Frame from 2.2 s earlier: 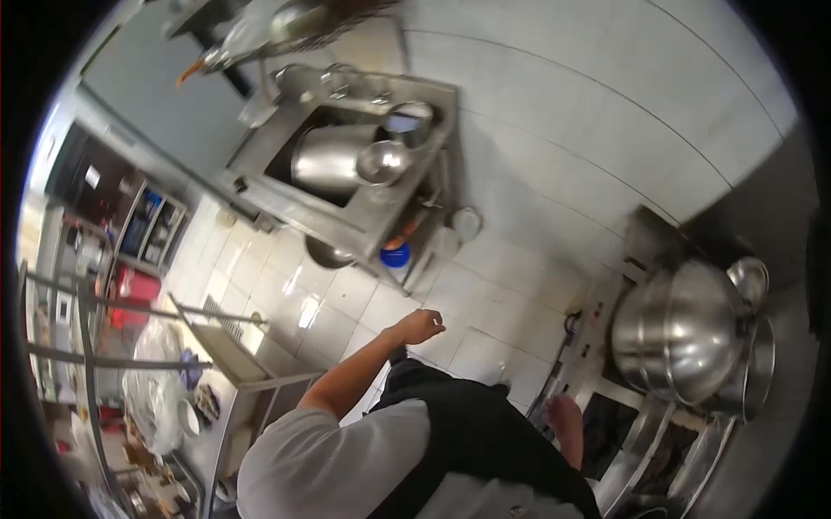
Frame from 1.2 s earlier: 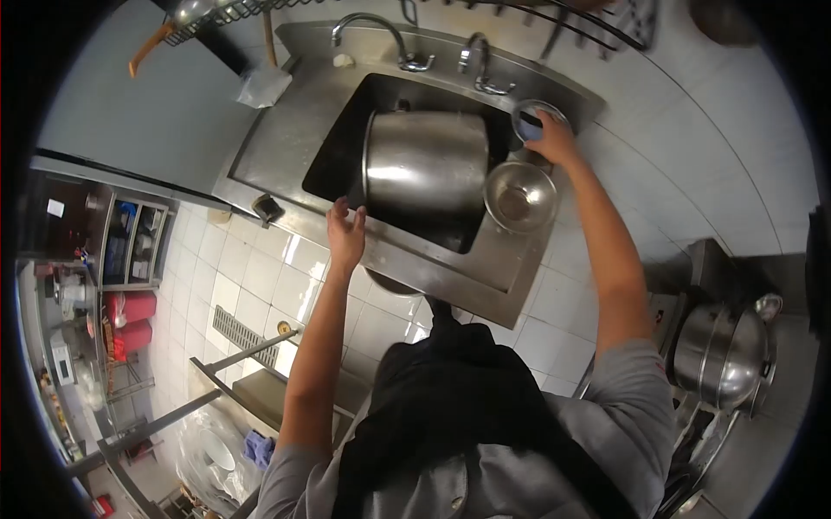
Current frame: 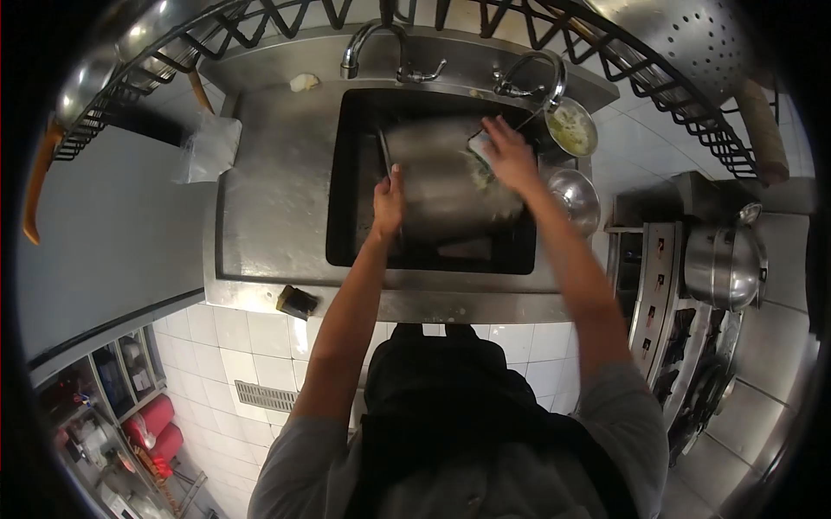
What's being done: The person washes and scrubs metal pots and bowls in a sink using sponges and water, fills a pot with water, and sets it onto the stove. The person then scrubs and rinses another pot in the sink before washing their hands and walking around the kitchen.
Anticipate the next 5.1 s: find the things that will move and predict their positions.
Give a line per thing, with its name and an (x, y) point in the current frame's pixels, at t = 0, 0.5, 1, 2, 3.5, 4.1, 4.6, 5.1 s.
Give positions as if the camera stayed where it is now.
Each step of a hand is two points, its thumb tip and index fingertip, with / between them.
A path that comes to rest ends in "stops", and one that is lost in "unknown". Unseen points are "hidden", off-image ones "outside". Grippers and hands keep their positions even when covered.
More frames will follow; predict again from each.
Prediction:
blue sponge with scouring pads: (482, 151) (435, 124) (405, 138) hidden (389, 152) (472, 154) (488, 132) (486, 132)
chrome gooseneck faucet: (545, 67) (545, 67) (545, 67) (534, 82) (514, 71) stops
left hand: (397, 162)/(397, 189) (387, 154)/(405, 175) (390, 143)/(405, 165) (547, 122)/(522, 119) (397, 171)/(399, 172) (379, 151)/(392, 164) (387, 148)/(393, 158) (399, 136)/(406, 146)
right hand: (481, 143)/(487, 119) (429, 134)/(431, 118) (408, 155)/(403, 137) (477, 181)/(487, 155) (400, 155)/(395, 137) (478, 154)/(468, 136) (483, 139)/(475, 122) (492, 137)/(493, 119)

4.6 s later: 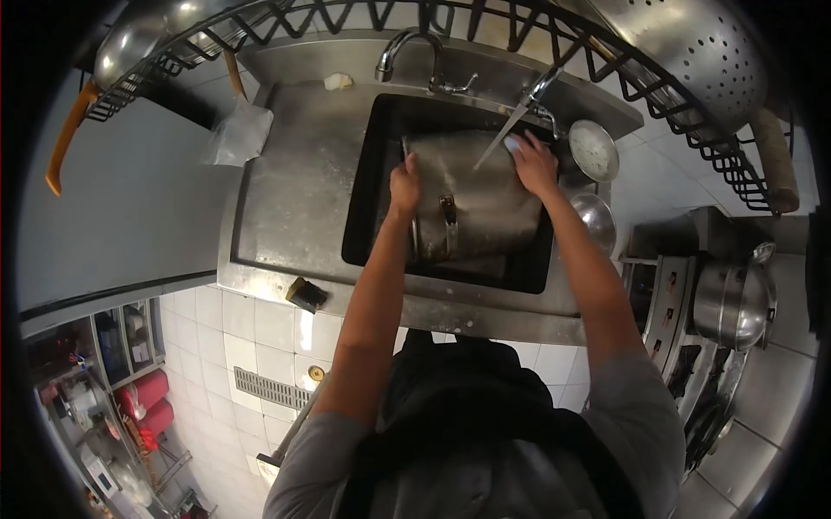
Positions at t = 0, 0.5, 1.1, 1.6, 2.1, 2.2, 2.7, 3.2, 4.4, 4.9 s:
large steel stockpot: (473, 195) (474, 188) (482, 195) (480, 200) (466, 198) (459, 198) (442, 198) (429, 211) (486, 198) (465, 185)
blue sponge with scouring pads: (513, 145) (510, 145) (480, 158) (500, 176) (481, 178) (465, 157) (429, 157) (428, 121) (605, 145) (590, 152)
left hand: (412, 152)/(416, 164) (424, 141)/(430, 152) (431, 131)/(430, 135) (423, 144)/(435, 162) (424, 189)/(442, 198) (424, 202)/(439, 208) (445, 218)/(445, 225) (443, 217)/(437, 231) (447, 141)/(438, 143) (508, 158)/(505, 147)
right hand: (507, 152)/(501, 134) (516, 151)/(518, 133) (489, 160)/(485, 141) (497, 183)/(503, 157) (483, 177)/(483, 158) (461, 154)/(464, 135) (417, 190)/(428, 154) (420, 135)/(428, 126) (612, 152)/(615, 127) (523, 123)/(502, 119)

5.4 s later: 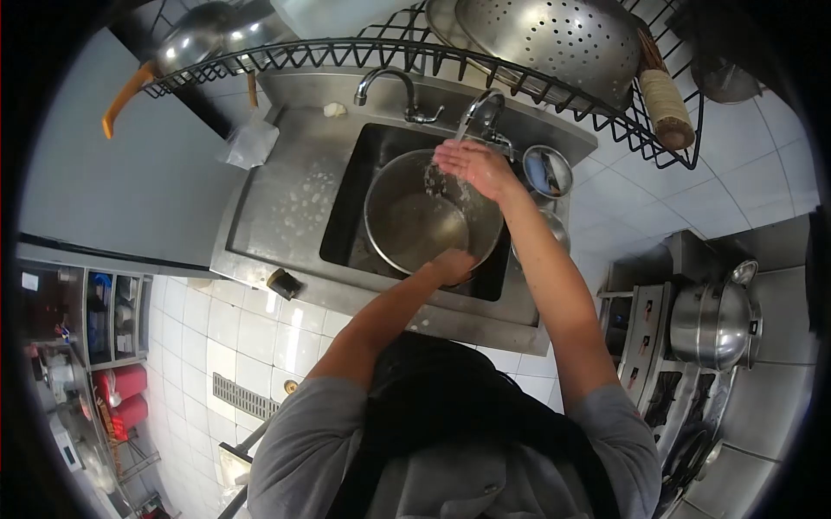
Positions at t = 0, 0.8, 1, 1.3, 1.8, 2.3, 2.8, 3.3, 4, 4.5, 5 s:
large steel stockpot: (431, 213) (426, 207) (423, 207) (419, 200) (420, 198) (421, 199) (415, 196) (420, 208) (438, 209) (431, 207) (424, 205)
left hand: (471, 268)/(469, 258) (374, 199)/(358, 197) (369, 210)/(364, 200) (369, 200)/(368, 183) (468, 157)/(465, 149) (455, 239)/(436, 203) (478, 207)/(471, 173) (460, 168)/(464, 147) (411, 167)/(430, 146) (454, 179)/(453, 167) (418, 179)/(415, 165)
right hand: (457, 147)/(448, 141) (446, 165)/(432, 158) (441, 211)/(435, 205) (389, 266)/(389, 247) (449, 206)/(447, 202) (463, 185)/(468, 184) (493, 155)/(477, 149) (404, 250)/(417, 248) (443, 225)/(442, 221) (403, 231)/(405, 221) (418, 237)/(418, 228)

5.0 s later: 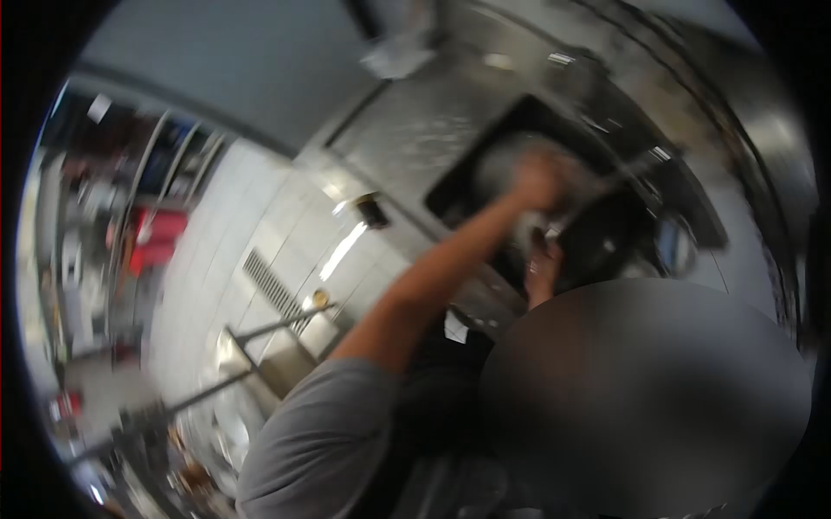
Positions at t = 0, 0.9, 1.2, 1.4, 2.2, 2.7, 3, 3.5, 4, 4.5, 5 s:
large steel stockpot: (552, 208) (567, 234) (555, 225) (544, 226) (518, 191) (524, 196) (524, 209) (526, 204) (538, 208) (554, 228) (547, 214)
left hand: (558, 178)/(562, 163) (598, 181)/(574, 178) (604, 193)/(577, 191) (576, 167)/(547, 161) (597, 214)/(599, 193) (606, 231)/(610, 207) (578, 238)/(578, 205) (589, 257)/(588, 213) (595, 207)/(607, 186) (587, 173)/(594, 168) (596, 180)/(597, 181)
right hand: (532, 236)/(535, 226) (609, 274)/(600, 256) (613, 270)/(598, 251) (615, 251)/(604, 241) (632, 183)/(624, 181) (600, 175)/(584, 166) (611, 184)/(595, 165) (613, 170)/(597, 156) (636, 193)/(619, 173) (626, 166)/(612, 150) (631, 168)/(622, 155)

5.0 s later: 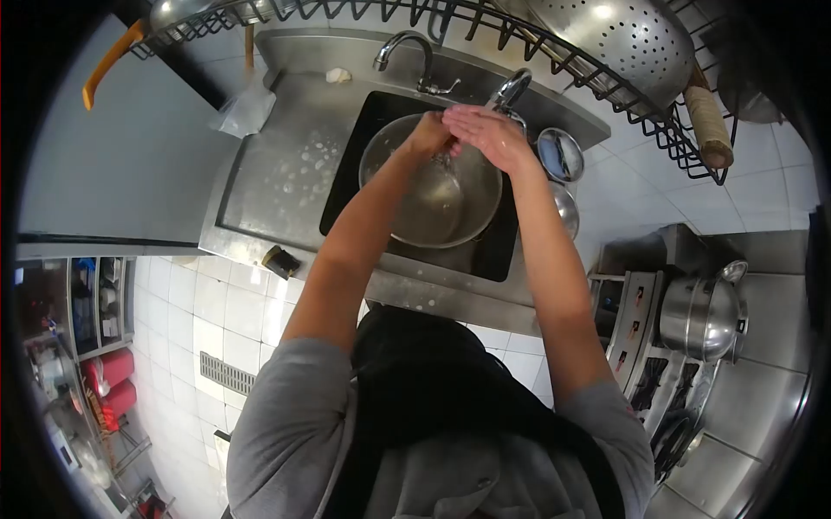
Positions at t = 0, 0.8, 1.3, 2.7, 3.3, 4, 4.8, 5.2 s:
large steel stockpot: (431, 182) (434, 181) (450, 195) (420, 172) (401, 167) (425, 176) (435, 177) (436, 176)
left hand: (459, 131)/(461, 131) (368, 171)/(366, 158) (417, 150)/(420, 130) (507, 133)/(494, 137) (453, 196)/(437, 147) (431, 165)/(435, 134) (435, 156)/(437, 131) (435, 152)/(439, 129)
right hand: (482, 105)/(471, 98) (470, 106)/(458, 100) (494, 107)/(477, 100) (445, 204)/(438, 196) (479, 143)/(463, 146) (475, 175)/(465, 175) (417, 167)/(412, 163) (431, 200)/(433, 197)

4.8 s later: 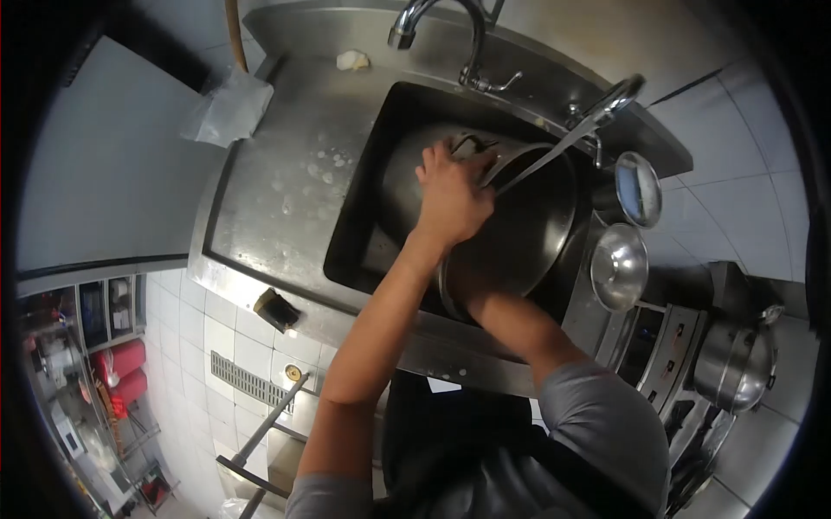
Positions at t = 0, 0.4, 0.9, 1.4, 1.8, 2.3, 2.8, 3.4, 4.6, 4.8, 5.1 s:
large steel stockpot: (483, 218) (485, 217) (494, 221) (512, 225) (512, 235) (533, 256) (570, 303) (371, 309) (233, 156) (235, 152) (211, 170)
left hand: (484, 186)/(490, 148) (485, 180)/(493, 145) (496, 177)/(487, 144) (608, 199)/(576, 155) (625, 190)/(598, 153) (633, 194)/(607, 153) (656, 261)/(620, 191) (126, 284)/(154, 199) (125, 123)/(151, 117) (110, 124)/(137, 120) (116, 77)/(141, 82)
right hand: (454, 183)/(448, 176) (469, 223)/(471, 217) (456, 205)/(434, 199) (503, 270)/(505, 269) (572, 281)/(571, 274) (599, 287)/(595, 291) (485, 383)/(481, 367) (247, 431)/(237, 410) (271, 392)/(234, 372) (287, 363)/(263, 332) (269, 303)/(279, 283)

